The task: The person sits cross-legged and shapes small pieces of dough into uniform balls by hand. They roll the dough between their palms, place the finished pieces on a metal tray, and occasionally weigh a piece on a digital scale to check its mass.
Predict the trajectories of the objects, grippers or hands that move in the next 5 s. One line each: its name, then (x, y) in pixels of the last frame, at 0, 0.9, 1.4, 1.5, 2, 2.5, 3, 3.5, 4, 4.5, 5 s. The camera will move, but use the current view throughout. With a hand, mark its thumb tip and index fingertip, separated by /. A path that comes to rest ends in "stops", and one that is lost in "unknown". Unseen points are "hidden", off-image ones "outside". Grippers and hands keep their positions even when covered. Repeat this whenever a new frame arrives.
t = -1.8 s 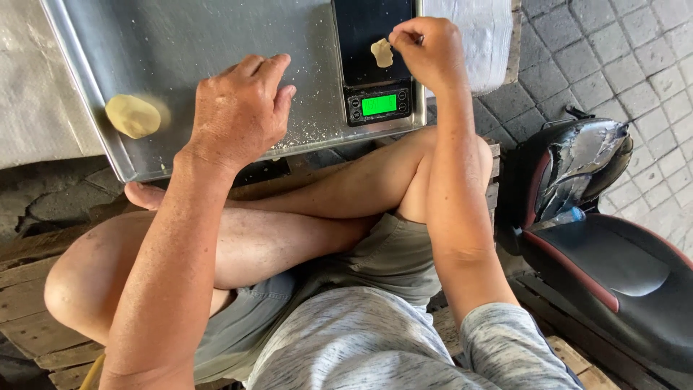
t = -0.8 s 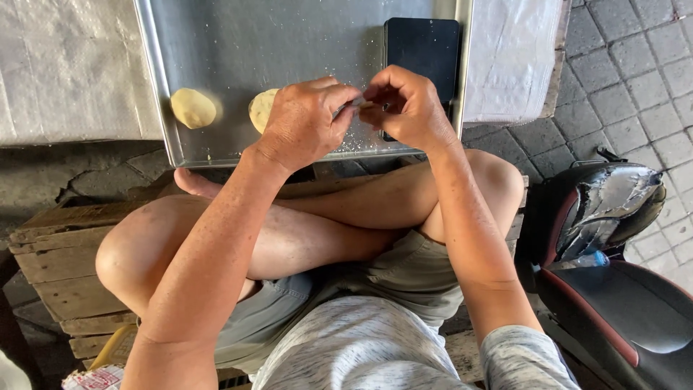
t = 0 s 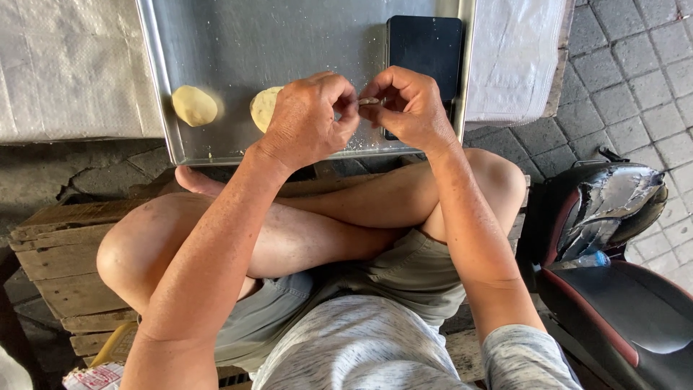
small pale dough piece: (369, 102) (432, 72) (432, 72) (432, 72) (432, 72) (433, 72) (359, 100) (364, 97) (364, 106) (415, 81) (415, 81)
left hand: (351, 104)/(348, 106) (312, 72)/(312, 84) (268, 100)/(270, 113) (276, 93)/(270, 110) (267, 102)/(273, 112) (301, 84)/(291, 94) (347, 96)/(346, 105) (350, 99)/(351, 103) (339, 97)/(335, 97) (269, 111)/(277, 119) (273, 101)/(280, 90)
right hand: (356, 108)/(368, 102) (483, 35)/(478, 45) (472, 37)/(495, 61) (470, 38)/(491, 61) (454, 53)/(451, 59) (428, 69)/(439, 64) (358, 109)/(361, 104) (357, 106)/(363, 101) (359, 107)/(362, 105) (436, 55)/(439, 45) (466, 28)/(487, 65)

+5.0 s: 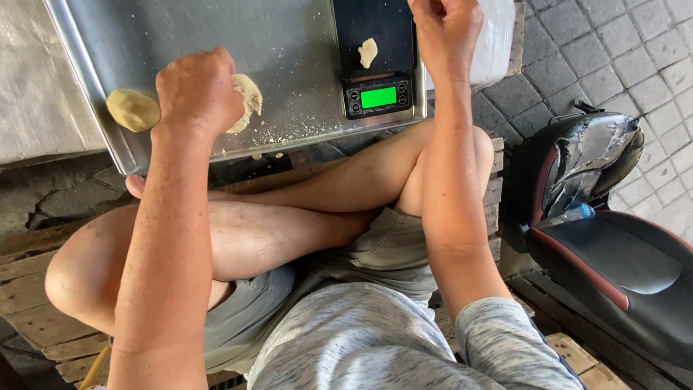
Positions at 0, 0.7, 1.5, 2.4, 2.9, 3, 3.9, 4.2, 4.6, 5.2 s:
small pale dough piece: (368, 52) (366, 55) (311, 91) (372, 56) (372, 56) (372, 56) (311, 85) (307, 83) (331, 72) (370, 61)
left hand: (221, 93)/(226, 81) (260, 76)/(264, 88) (296, 89)/(294, 95) (220, 97)/(228, 94) (218, 102)/(228, 106) (216, 101)/(227, 104) (300, 83)/(301, 87) (298, 86)/(294, 87) (243, 67)/(245, 80) (225, 96)/(230, 94)
right hand: outside/(438, 25) (362, 55)/(371, 49) (306, 91)/(314, 85) (399, 9)/(397, 15) (396, 21)/(391, 25) (393, 22)/(390, 21) (315, 90)/(317, 86) (306, 88)/(308, 78) (332, 64)/(334, 60) (397, 13)/(393, 15)

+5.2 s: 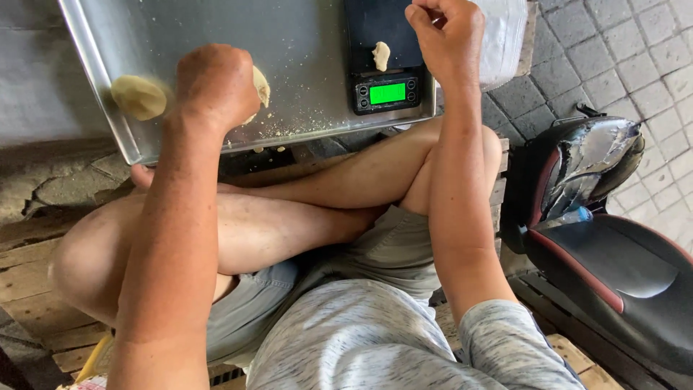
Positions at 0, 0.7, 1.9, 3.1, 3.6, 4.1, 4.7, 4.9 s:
small pale dough piece: (381, 55) (381, 55) (325, 77) (376, 56) (378, 56) (379, 54) (314, 38) (309, 45)
left hand: (233, 87)/(238, 84) (230, 86)/(232, 90) (313, 76)/(315, 79) (248, 80)/(254, 93) (222, 85)/(231, 70) (212, 85)/(219, 99) (303, 47)/(311, 42) (307, 48)/(312, 49)
right hand: (412, 7)/(408, 9) (398, 26)/(396, 26) (333, 76)/(339, 75) (377, 47)/(376, 46) (407, 14)/(406, 12) (386, 42)/(388, 39) (322, 41)/(325, 32) (317, 50)/(315, 43)

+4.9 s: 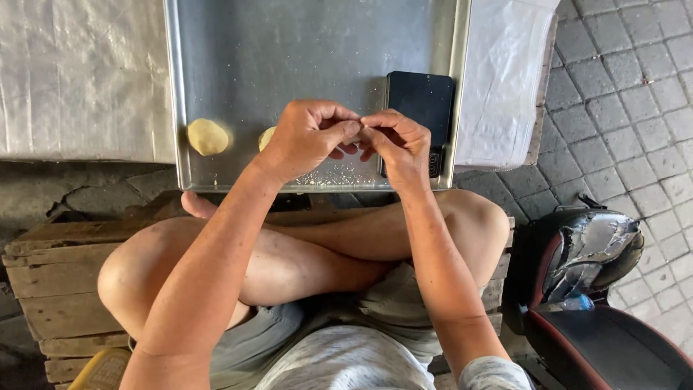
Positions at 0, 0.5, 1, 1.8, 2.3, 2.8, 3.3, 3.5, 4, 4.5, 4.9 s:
left hand: (360, 126)/(362, 127) (358, 127)/(362, 126) (357, 130)/(356, 128) (355, 138)/(359, 141) (355, 135)/(361, 127) (353, 119)/(360, 113) (359, 124)/(363, 116) (355, 125)/(363, 119) (353, 128)/(354, 122) stops

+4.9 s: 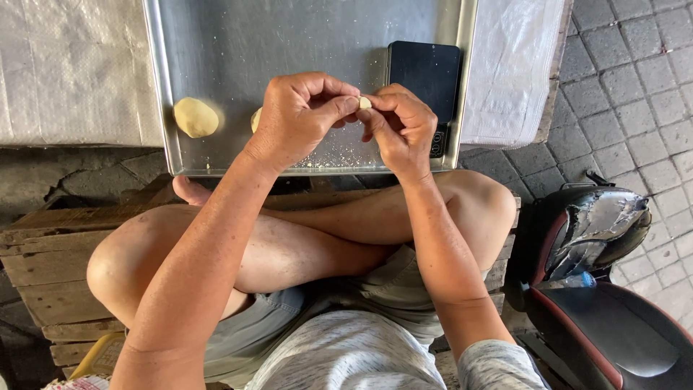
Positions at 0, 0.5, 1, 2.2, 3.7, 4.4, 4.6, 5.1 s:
left hand: (356, 100)/(356, 100) (354, 98)/(357, 96) (363, 104)/(358, 106) (364, 125)/(361, 126) (366, 101)/(365, 101) (354, 96)/(361, 102) (351, 93)/(361, 92) (354, 99)/(365, 105)
right hand: (360, 107)/(360, 102) (352, 105)/(361, 96) (357, 105)/(363, 107) (350, 126)/(354, 108) (356, 105)/(359, 105) (367, 111)/(364, 101) (366, 110)/(364, 106) (360, 105)/(364, 100)

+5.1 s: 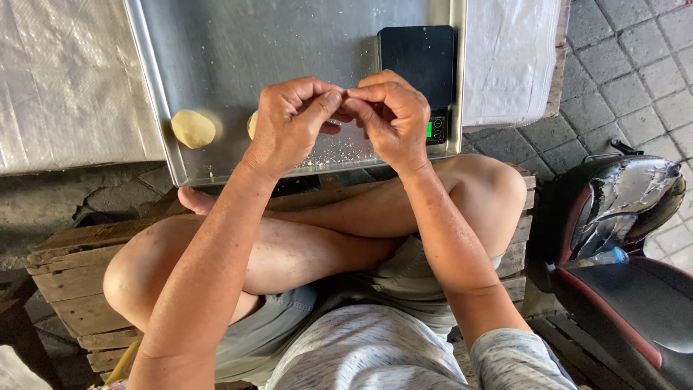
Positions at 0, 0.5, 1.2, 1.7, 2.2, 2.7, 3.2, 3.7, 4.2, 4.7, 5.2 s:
left hand: (339, 94)/(351, 99) (341, 98)/(337, 99) (344, 98)/(353, 104) (346, 99)/(358, 112) (353, 100)/(359, 115) (338, 91)/(355, 113) (347, 96)/(356, 118) (347, 98)/(355, 114) (352, 105)/(361, 111) (348, 103)/(359, 116) (351, 109)/(358, 119)

